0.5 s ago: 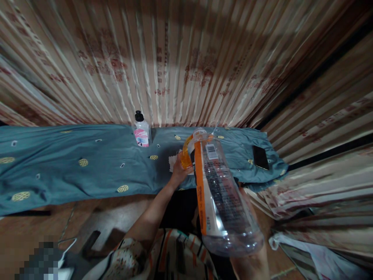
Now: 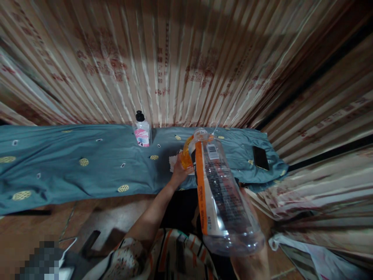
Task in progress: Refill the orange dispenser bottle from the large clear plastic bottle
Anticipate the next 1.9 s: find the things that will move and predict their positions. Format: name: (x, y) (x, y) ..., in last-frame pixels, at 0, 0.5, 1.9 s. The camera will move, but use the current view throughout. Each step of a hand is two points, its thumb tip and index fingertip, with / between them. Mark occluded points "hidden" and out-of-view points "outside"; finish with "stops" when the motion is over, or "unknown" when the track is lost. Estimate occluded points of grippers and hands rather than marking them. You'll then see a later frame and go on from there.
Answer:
right hand: (225, 230)/(233, 193) (220, 232)/(229, 194) (223, 227)/(237, 203)

